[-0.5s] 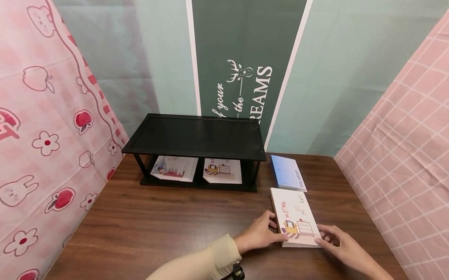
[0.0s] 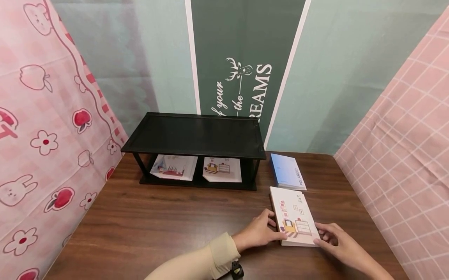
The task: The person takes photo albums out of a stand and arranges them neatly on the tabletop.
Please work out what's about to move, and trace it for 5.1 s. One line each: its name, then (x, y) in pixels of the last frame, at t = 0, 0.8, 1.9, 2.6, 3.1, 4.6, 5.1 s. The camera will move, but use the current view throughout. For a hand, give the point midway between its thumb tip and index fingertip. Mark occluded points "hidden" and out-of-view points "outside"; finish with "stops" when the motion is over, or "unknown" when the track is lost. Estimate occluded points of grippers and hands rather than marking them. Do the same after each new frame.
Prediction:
left hand: (287, 230) (279, 224) (239, 196) (215, 184) (208, 177) (211, 176) (212, 172)
right hand: (323, 238) (323, 231) (291, 201) (264, 189) (249, 185) (235, 184) (236, 184)

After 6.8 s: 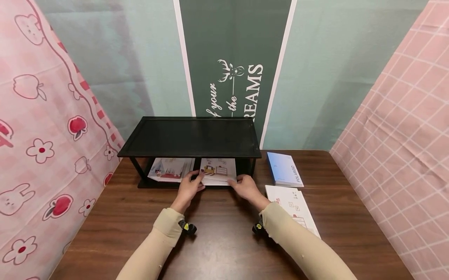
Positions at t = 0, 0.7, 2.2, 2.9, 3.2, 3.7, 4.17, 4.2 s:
white photo album with yellow bed illustration: (218, 170) (219, 172) (222, 186) (226, 195) (228, 199) (229, 206) stops
left hand: (205, 174) (207, 179) (209, 200) (212, 212) (214, 217) (215, 224) stops
right hand: (237, 182) (240, 186) (246, 207) (250, 219) (252, 225) (254, 232) stops

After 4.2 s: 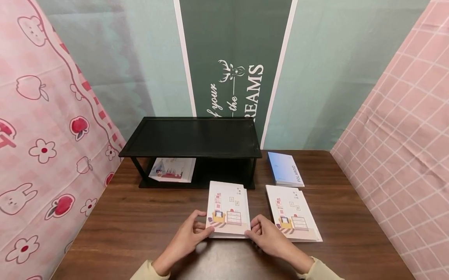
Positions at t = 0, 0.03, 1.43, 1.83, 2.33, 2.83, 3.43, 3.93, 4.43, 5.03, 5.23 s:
left hand: (215, 226) (215, 226) (214, 227) (212, 227) (210, 225) (196, 213) (167, 192) (152, 179) stops
right hand: (253, 235) (253, 235) (250, 234) (248, 234) (248, 234) (242, 220) (220, 205) (204, 194) (189, 187) (183, 183) (180, 184)

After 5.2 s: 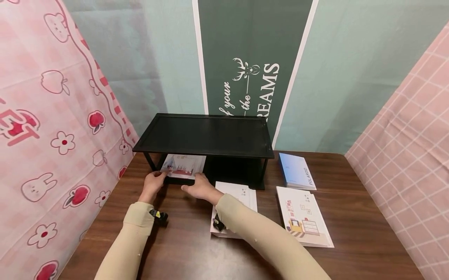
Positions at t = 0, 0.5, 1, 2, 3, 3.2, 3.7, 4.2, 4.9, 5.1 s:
white photo album with blue tent illustration: (184, 165) (184, 165) (184, 165) (184, 166) (181, 166) (180, 167) (179, 168) (179, 171) stops
left hand: (167, 174) (168, 173) (167, 172) (168, 167) (165, 170) (163, 170) (163, 174) (163, 178) (163, 183) (163, 184)
right hand: (191, 182) (190, 183) (190, 183) (189, 182) (197, 178) (195, 180) (196, 181) (196, 185) (197, 189) (197, 191)

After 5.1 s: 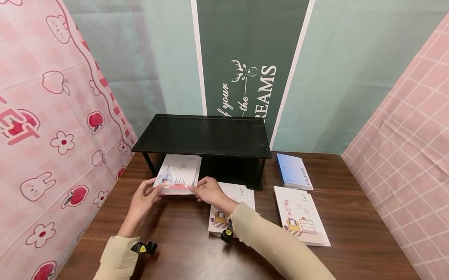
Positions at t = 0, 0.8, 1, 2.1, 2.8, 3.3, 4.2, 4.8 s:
white photo album with blue tent illustration: (177, 174) (179, 176) (178, 178) (171, 192) (166, 199) (164, 202) stops
left hand: (162, 183) (163, 187) (162, 190) (152, 208) (147, 214) (145, 215) stops
right hand: (196, 191) (199, 196) (199, 199) (190, 219) (184, 225) (182, 227) stops

